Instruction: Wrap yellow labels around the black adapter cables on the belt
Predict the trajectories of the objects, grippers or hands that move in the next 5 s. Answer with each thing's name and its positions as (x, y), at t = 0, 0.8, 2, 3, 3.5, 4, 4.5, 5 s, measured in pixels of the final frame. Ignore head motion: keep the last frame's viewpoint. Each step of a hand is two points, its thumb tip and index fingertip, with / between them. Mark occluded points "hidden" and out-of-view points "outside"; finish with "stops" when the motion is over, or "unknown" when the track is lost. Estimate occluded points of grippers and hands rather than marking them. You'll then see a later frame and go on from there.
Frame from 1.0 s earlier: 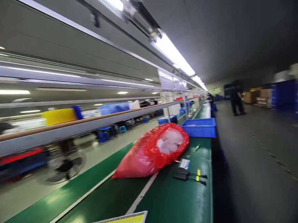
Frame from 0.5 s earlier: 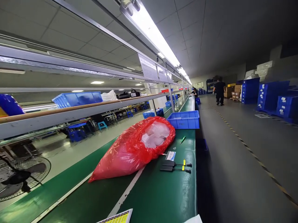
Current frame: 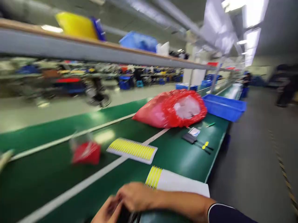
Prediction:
white backing sheet with a few yellow labels: (177, 182) (177, 182) (177, 182) (177, 182) (177, 182) (177, 182) (171, 189) (174, 188)
black adapter with cable: hidden outside outside (63, 221) (72, 213) (82, 209) (74, 207) (74, 209)
right hand: (122, 196)/(121, 188) (130, 188)/(133, 186) (116, 198)/(109, 201) (131, 187)/(130, 190) (119, 189)/(118, 194) (119, 193)/(117, 197) (143, 172)/(142, 173) (158, 169)/(159, 166)

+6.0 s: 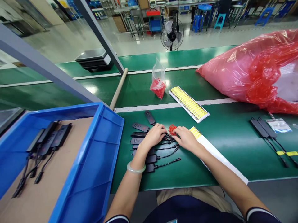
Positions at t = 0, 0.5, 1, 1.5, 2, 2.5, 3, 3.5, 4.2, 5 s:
white backing sheet with a few yellow labels: (218, 155) (218, 155) (218, 155) (207, 157) (211, 159) (221, 164) stops
black adapter with cable: (149, 168) (149, 168) (149, 168) (149, 168) (149, 168) (149, 168) (151, 169) (156, 179) (213, 206) (201, 195)
yellow label strip: hidden hidden hidden hidden hidden (216, 140) (200, 148) (199, 146) (208, 139) (187, 163)
left hand: (166, 133)/(169, 134) (166, 131)/(168, 131) (165, 131)/(167, 131) (164, 129)/(165, 128) (199, 156)/(193, 137) (179, 142)/(179, 137) (150, 172)/(155, 165) (161, 175)/(163, 169) (204, 195)/(198, 187) (191, 168)/(190, 162)
right hand: (174, 136)/(174, 135) (172, 133)/(171, 132) (168, 130)/(168, 130) (192, 129)/(191, 127) (201, 135)/(198, 129) (226, 142)/(223, 141) (211, 150)/(211, 143) (205, 163)/(201, 154) (217, 155)/(211, 153) (198, 164)/(198, 161)

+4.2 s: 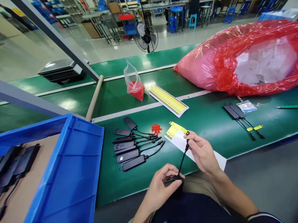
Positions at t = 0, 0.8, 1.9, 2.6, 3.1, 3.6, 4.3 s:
black adapter with cable: (177, 185) (164, 177) (163, 168) (161, 167) (153, 162) (153, 165) (152, 167)
yellow label strip: (179, 128) (159, 154) (156, 159) (158, 160) (157, 158) (155, 158) (153, 158)
left hand: (183, 180)/(179, 174) (165, 158)/(165, 153) (165, 160)/(165, 155) (168, 163)/(169, 162) (154, 159)/(155, 160) (152, 157)/(154, 159) (152, 157)/(153, 161)
right hand: (187, 141)/(184, 141) (167, 152)/(171, 150) (164, 152)/(167, 139) (166, 157)/(169, 157) (167, 154)/(169, 155) (166, 154)/(168, 155) (165, 156)/(167, 157)

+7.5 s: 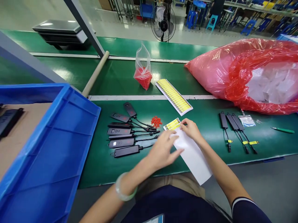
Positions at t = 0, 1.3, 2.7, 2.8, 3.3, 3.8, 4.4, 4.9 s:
white backing sheet with a few yellow labels: (190, 152) (188, 139) stops
black adapter with cable: (126, 151) (141, 159) (162, 168) (163, 169) (163, 167) (159, 163) (163, 158) (163, 160)
yellow label strip: hidden (176, 132) (161, 150) (160, 150) (160, 149) (160, 155) (162, 153) (163, 153)
right hand: (181, 125)/(180, 125) (181, 142)/(182, 134) (168, 150)/(171, 147) (165, 150)/(169, 147) (165, 148)/(169, 144) (166, 150)/(169, 141) (169, 152)/(171, 153) (169, 152)/(171, 151)

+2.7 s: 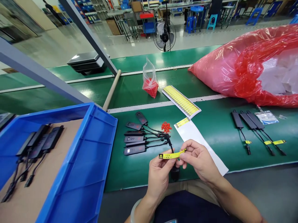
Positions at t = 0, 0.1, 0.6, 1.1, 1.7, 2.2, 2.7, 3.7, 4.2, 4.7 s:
black adapter with cable: (175, 172) (175, 173) (175, 172) (170, 168) (174, 161) (175, 163) (177, 163) (175, 163) (177, 163) (195, 159)
yellow label strip: (172, 155) (171, 155) (172, 153) (172, 160) (173, 158) (174, 158) (176, 157) (174, 156) (174, 154) (205, 141)
left hand: (176, 157)/(175, 151) (176, 158)/(176, 152) (177, 159)/(180, 155) (175, 160)/(177, 155) (164, 161)/(165, 161) (166, 158)/(167, 162) (169, 157)/(169, 161) (167, 155)/(166, 160) (169, 154)/(167, 153) (164, 144)/(165, 151)
right hand: (178, 155)/(181, 152) (176, 155)/(180, 152) (176, 152)/(179, 149) (177, 154)/(179, 145) (179, 156)/(182, 157) (180, 156)/(182, 156) (182, 157)/(184, 156) (180, 157)/(181, 158) (181, 155)/(186, 148) (211, 140)/(213, 134)

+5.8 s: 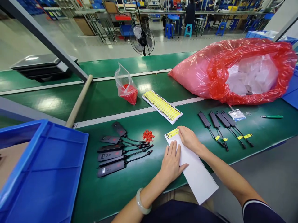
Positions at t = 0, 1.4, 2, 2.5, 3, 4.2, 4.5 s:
white backing sheet with a few yellow labels: (192, 165) (180, 157) stops
black adapter with cable: (111, 168) (107, 169) (143, 196) (153, 205) (152, 207) (148, 191) (154, 182)
yellow label strip: (173, 133) (177, 133) (154, 134) (154, 137) (175, 121) (145, 172) (148, 171)
left hand: (187, 165)/(180, 146) (136, 161)/(140, 160) (148, 163)/(152, 166) (155, 169)/(157, 175) (154, 173)/(157, 170) (154, 176)/(157, 171) (155, 176)/(156, 172)
right hand: (181, 132)/(177, 129) (184, 136)/(184, 132) (159, 153)/(160, 142) (153, 165)/(158, 146) (171, 140)/(175, 129) (152, 167)/(155, 150) (154, 167)/(155, 168)

